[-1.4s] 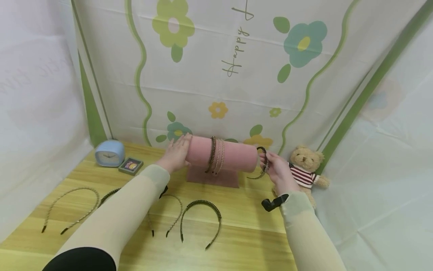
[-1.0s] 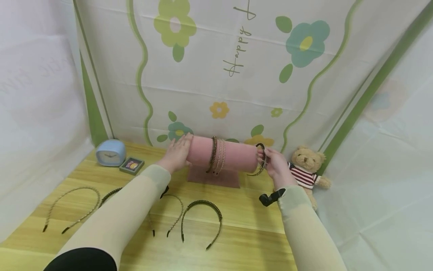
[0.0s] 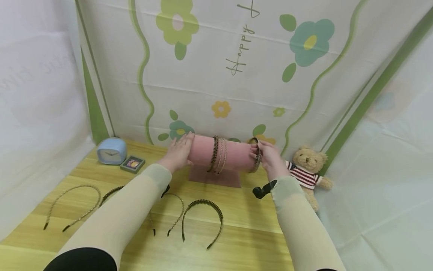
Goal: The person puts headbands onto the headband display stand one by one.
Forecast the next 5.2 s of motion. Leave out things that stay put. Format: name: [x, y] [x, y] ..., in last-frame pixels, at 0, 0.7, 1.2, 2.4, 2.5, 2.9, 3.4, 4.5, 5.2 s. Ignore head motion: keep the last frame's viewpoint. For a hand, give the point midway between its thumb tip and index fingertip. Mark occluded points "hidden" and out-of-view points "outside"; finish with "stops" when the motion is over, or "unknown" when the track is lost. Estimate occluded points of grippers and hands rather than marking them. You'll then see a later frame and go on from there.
black headband with silver beads: [258, 154] [249, 155] [248, 156] [232, 154] stops
dark brown beaded headband: [204, 202] [204, 202] [204, 202] [204, 202] [204, 202] [204, 202] [204, 202] [208, 198] [230, 202]
right hand: [259, 141] [253, 141] [248, 149] [231, 148] [231, 148] [238, 146] [223, 182] [213, 203] [231, 209]

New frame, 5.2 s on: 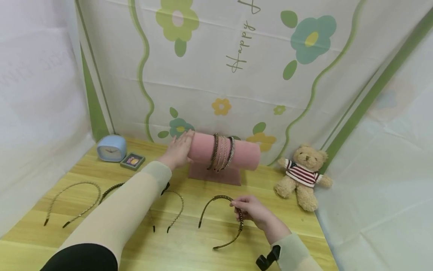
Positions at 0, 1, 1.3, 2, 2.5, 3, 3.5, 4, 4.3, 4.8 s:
dark brown beaded headband: [229, 199] [273, 179] [273, 169] [266, 158] [263, 157] [260, 153] [257, 153] [254, 155] [250, 154] [249, 153]
right hand: [231, 206] [273, 176] [273, 163] [265, 148] [262, 145] [259, 144] [256, 143] [252, 147] [250, 146] [248, 149]

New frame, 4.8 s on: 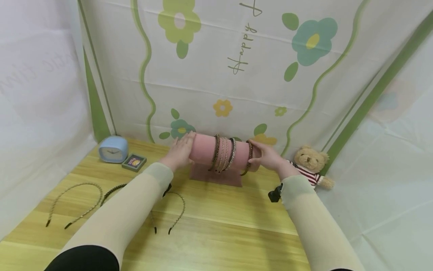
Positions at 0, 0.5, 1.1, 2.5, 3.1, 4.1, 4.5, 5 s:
dark brown beaded headband: [250, 154] [244, 153] [238, 153] stops
thin pale beaded headband: [175, 193] [175, 193] [175, 193] [175, 193] [171, 198] [216, 182] [241, 174] [261, 177]
right hand: [249, 150] [242, 149] [237, 148] [180, 208] [186, 212] [223, 184] [246, 182] [262, 180]

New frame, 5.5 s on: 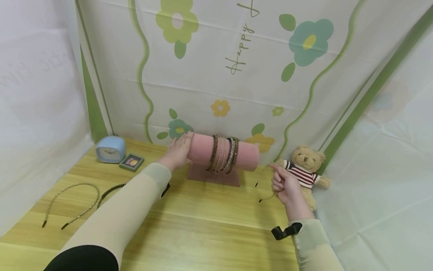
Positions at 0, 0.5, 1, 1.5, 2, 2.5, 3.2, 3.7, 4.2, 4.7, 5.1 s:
thin pale beaded headband: [273, 169] [269, 156] [264, 153] [262, 152] [258, 151] [251, 152] [248, 154] [247, 154] [245, 155] [239, 154] [239, 155]
right hand: [277, 165] [273, 150] [267, 143] [263, 141] [259, 140] [252, 141] [254, 144] [246, 151] [243, 152] [237, 152] [244, 154]

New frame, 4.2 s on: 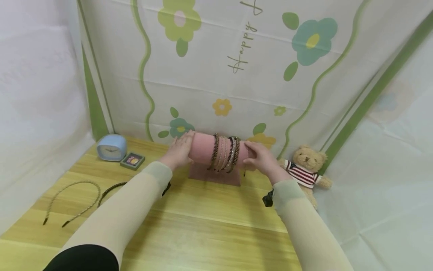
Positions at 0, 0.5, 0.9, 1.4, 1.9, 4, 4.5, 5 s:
thin gold beaded headband: [82, 181] [82, 181] [82, 181] [82, 181] [82, 181] hidden [78, 172] [89, 158]

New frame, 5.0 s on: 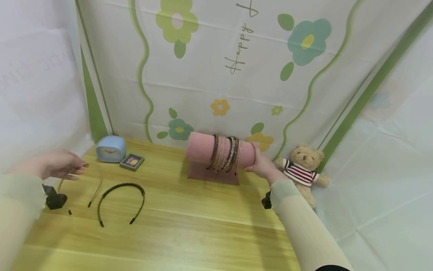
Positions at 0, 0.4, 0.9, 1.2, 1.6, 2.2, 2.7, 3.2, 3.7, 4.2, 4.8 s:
thin gold beaded headband: [90, 159] [101, 145] [138, 137] [156, 138] [166, 138] [183, 138] [195, 140] [198, 145] [199, 146] [200, 147] [212, 149]

